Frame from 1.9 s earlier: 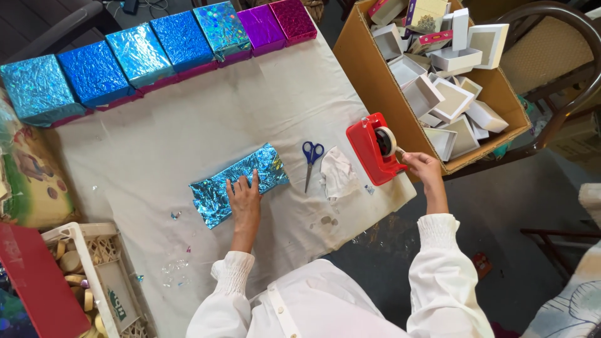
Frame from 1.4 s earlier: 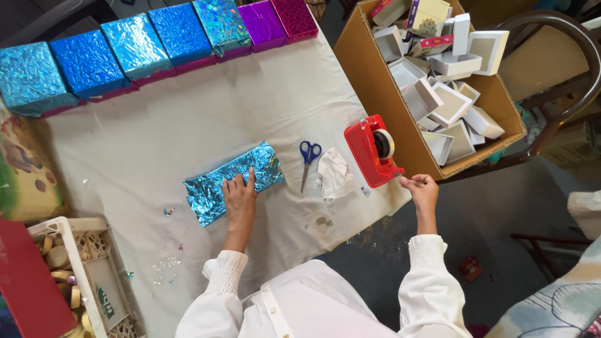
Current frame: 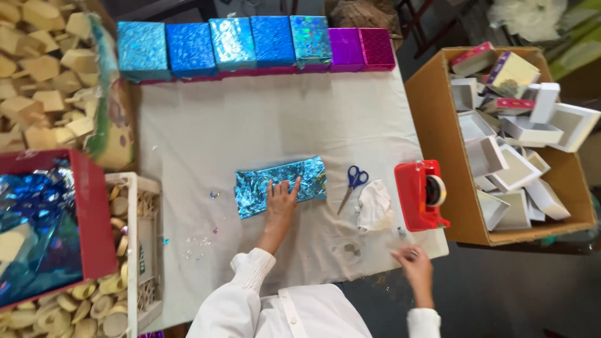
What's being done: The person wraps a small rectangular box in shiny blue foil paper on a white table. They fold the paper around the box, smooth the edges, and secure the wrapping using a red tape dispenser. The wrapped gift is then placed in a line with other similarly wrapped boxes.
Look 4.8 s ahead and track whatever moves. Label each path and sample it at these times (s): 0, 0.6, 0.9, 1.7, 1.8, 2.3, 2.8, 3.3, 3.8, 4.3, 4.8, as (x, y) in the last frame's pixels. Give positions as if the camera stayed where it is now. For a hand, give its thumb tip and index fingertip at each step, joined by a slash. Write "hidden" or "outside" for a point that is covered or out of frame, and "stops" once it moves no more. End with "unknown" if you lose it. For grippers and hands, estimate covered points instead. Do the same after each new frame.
strip of clear tape: (398, 249) (313, 181) (313, 182) hidden hidden hidden hidden hidden hidden hidden hidden
left hand: (296, 201)/(299, 177) (291, 195)/(299, 177) (292, 197)/(300, 177) (291, 196)/(300, 176) (292, 196)/(300, 176) (295, 205)/(296, 175) (245, 235)/(231, 218) (226, 245)/(219, 235) (274, 213)/(271, 197) (282, 204)/(277, 190) (276, 203)/(278, 190)
right hand: (394, 251)/(402, 247) (309, 181)/(318, 177) (310, 180)/(318, 178) (313, 184)/(329, 190) (322, 192)/(337, 196) (305, 208)/(314, 184) (303, 205)/(313, 182) (280, 211)/(286, 187) (293, 221)/(290, 212) (444, 210)/(447, 207) (443, 208)/(442, 209)

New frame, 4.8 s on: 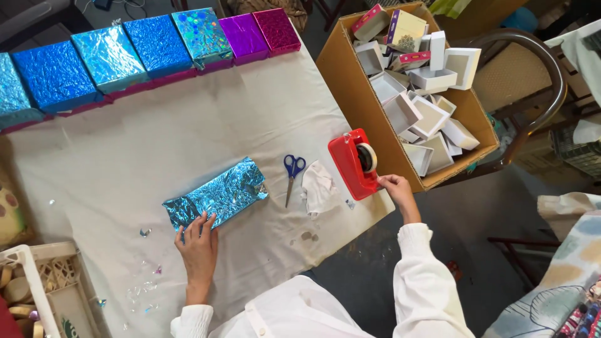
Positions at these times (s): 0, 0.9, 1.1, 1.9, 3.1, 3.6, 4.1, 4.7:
strip of clear tape: (377, 177) (383, 193) (384, 208) (234, 227) (214, 218) (215, 217) hidden hidden
left hand: (216, 230)/(213, 215) (216, 231)/(213, 217) (213, 229)/(210, 216) (230, 234)/(232, 231) (214, 222)/(207, 222) (214, 222)/(208, 221) (209, 219)/(180, 208) (212, 223)/(208, 217)
right hand: (380, 178)/(380, 179) (383, 193)/(393, 194) (381, 215)/(388, 213) (245, 230)/(248, 220) (224, 216)/(216, 207) stops

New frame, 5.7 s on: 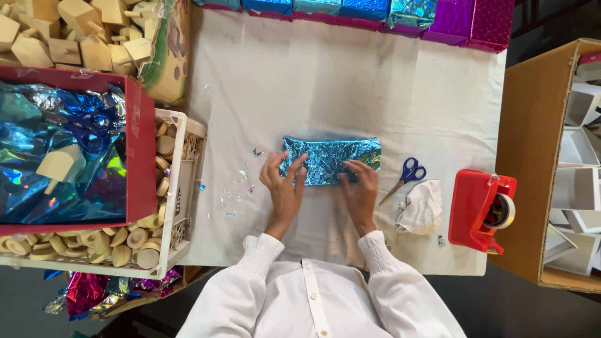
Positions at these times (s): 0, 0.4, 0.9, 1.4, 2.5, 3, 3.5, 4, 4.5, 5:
box wrapped in shiny blue foil: (332, 161) (331, 156) (349, 155) (341, 166) (339, 169) (340, 171) (338, 171) (345, 172) stops
left hand: (307, 171)/(309, 158) (336, 142)/(332, 135) (323, 174)/(319, 156) (313, 172)/(310, 156) (328, 189)/(329, 176) (334, 184)/(330, 174) (334, 182)/(326, 177) (359, 191)/(350, 174) (353, 192)/(350, 183) (361, 192)/(356, 188)
right hand: (342, 175)/(347, 164) (352, 195)/(357, 188) (357, 182)/(371, 161) (357, 183)/(372, 163) (353, 186)/(367, 172) (355, 182)/(373, 173) (347, 184)/(361, 174) (351, 183)/(364, 172) (350, 183)/(369, 168) (351, 182)/(370, 168)

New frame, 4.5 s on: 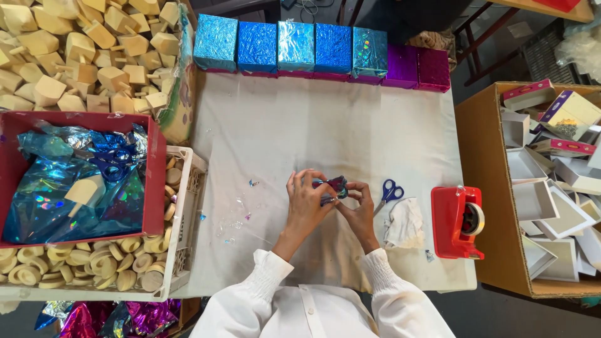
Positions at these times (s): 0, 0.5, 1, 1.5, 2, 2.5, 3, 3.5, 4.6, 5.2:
left hand: (336, 202)/(332, 194) (343, 201)/(337, 197) (317, 213)/(307, 194) (317, 194)/(310, 190) (318, 188)/(308, 168) (315, 190)/(315, 184) (313, 189)/(316, 183) (315, 193)/(318, 179) (311, 192)/(320, 180) (305, 184)/(316, 174)
right hand: (334, 200)/(348, 185) (335, 200)/(349, 185) (335, 201)/(349, 187) (336, 198)/(340, 191) (333, 198)/(350, 177) (335, 190)/(339, 174) (340, 188)/(339, 179) (340, 186)/(338, 180) (339, 187)/(337, 180) (338, 187)/(332, 178)

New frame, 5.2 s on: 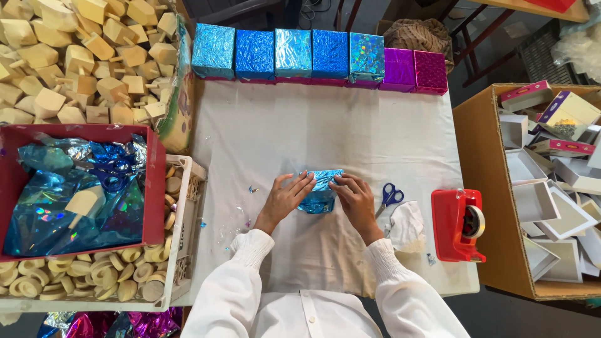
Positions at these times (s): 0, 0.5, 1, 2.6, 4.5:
left hand: (303, 189)/(314, 179) (302, 184)/(313, 178) (313, 183)/(313, 180) stops
right hand: (337, 192)/(330, 182) (335, 187)/(330, 179) (335, 184)/(329, 176) (330, 180)/(329, 173) outside

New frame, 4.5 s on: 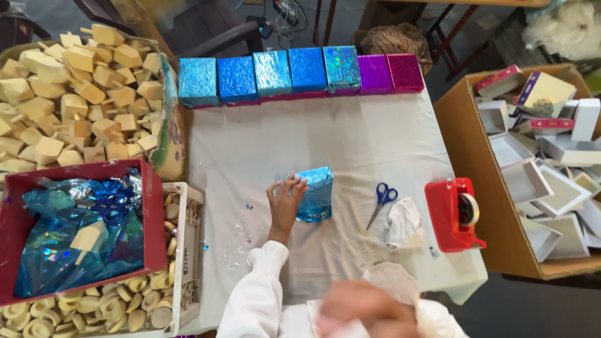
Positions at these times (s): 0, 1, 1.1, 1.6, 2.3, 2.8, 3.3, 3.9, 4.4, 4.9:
strip of clear tape: hidden hidden hidden hidden (476, 231) (479, 229) (479, 245) (474, 257) (472, 258) (414, 241)
right hand: outside/(333, 337) (458, 212)/(471, 206) (483, 228)/(500, 226) (472, 228)/(478, 232) (477, 234)/(479, 231) (481, 234)/(486, 228) (481, 246)/(491, 248) (474, 258)/(486, 261) (471, 258)/(483, 262) (443, 300)/(453, 306)

